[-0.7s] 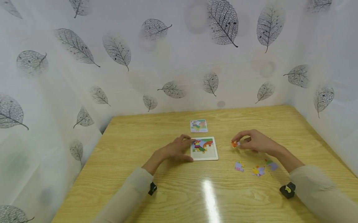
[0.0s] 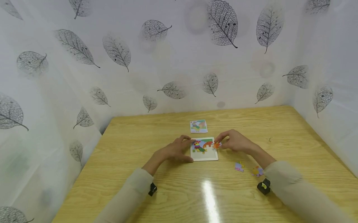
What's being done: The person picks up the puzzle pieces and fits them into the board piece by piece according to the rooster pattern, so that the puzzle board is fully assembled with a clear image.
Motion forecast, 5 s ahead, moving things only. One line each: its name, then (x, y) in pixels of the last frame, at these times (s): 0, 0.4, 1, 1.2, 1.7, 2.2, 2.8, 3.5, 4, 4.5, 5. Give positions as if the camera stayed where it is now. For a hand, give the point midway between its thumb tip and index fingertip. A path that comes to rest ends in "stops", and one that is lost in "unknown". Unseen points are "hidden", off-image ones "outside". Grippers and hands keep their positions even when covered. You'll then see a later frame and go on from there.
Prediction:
orange and red puzzle piece: (216, 146) (211, 147) stops
right hand: (218, 146) (213, 147) (210, 149) (209, 149) (210, 149) (210, 149) (212, 144) (230, 146) (236, 160) (237, 168) (237, 168)

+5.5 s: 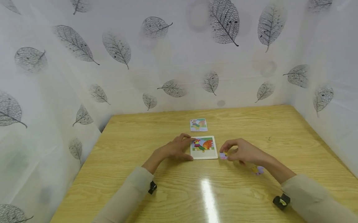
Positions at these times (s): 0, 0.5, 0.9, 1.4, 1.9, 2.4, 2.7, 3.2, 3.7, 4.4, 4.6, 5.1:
lavender and pink puzzle piece: (224, 155) (210, 150) (204, 152) (199, 153) (196, 151) (196, 153) stops
right hand: (224, 157) (210, 151) (204, 151) (200, 154) (198, 152) (197, 154) (197, 154) (197, 155) (198, 155) (212, 149) (222, 147) (241, 157)

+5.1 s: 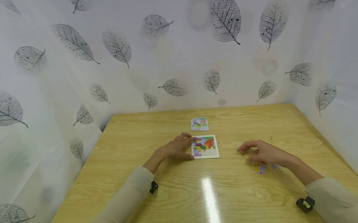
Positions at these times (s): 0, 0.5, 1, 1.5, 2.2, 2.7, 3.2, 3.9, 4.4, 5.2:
yellow and lavender puzzle piece: (260, 169) (260, 169) (259, 169) (255, 167) (238, 160) (224, 154) (211, 151) (204, 152) stops
right hand: (243, 156) (257, 166) (259, 170) (254, 167) (238, 160) (224, 155) (212, 152) (204, 153) stops

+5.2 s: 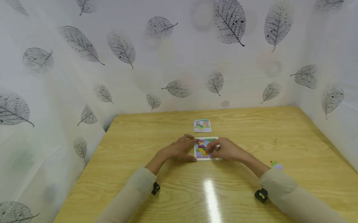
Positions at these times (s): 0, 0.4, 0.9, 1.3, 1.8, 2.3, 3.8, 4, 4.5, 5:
green and lavender puzzle piece: (277, 165) (277, 165) (277, 165) (277, 165) (276, 166) (275, 166) (245, 156) (237, 153) (226, 153) (218, 153)
right hand: (209, 156) (224, 150) (260, 153) (274, 164) (273, 167) (273, 165) (244, 155) (238, 153) (227, 153) (220, 154)

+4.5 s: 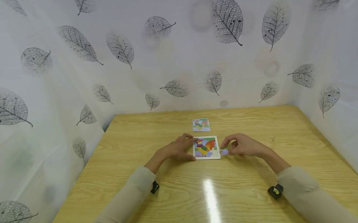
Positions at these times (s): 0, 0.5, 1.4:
green and lavender puzzle piece: (224, 151) (216, 152) (214, 153)
right hand: (225, 152) (218, 153) (215, 154)

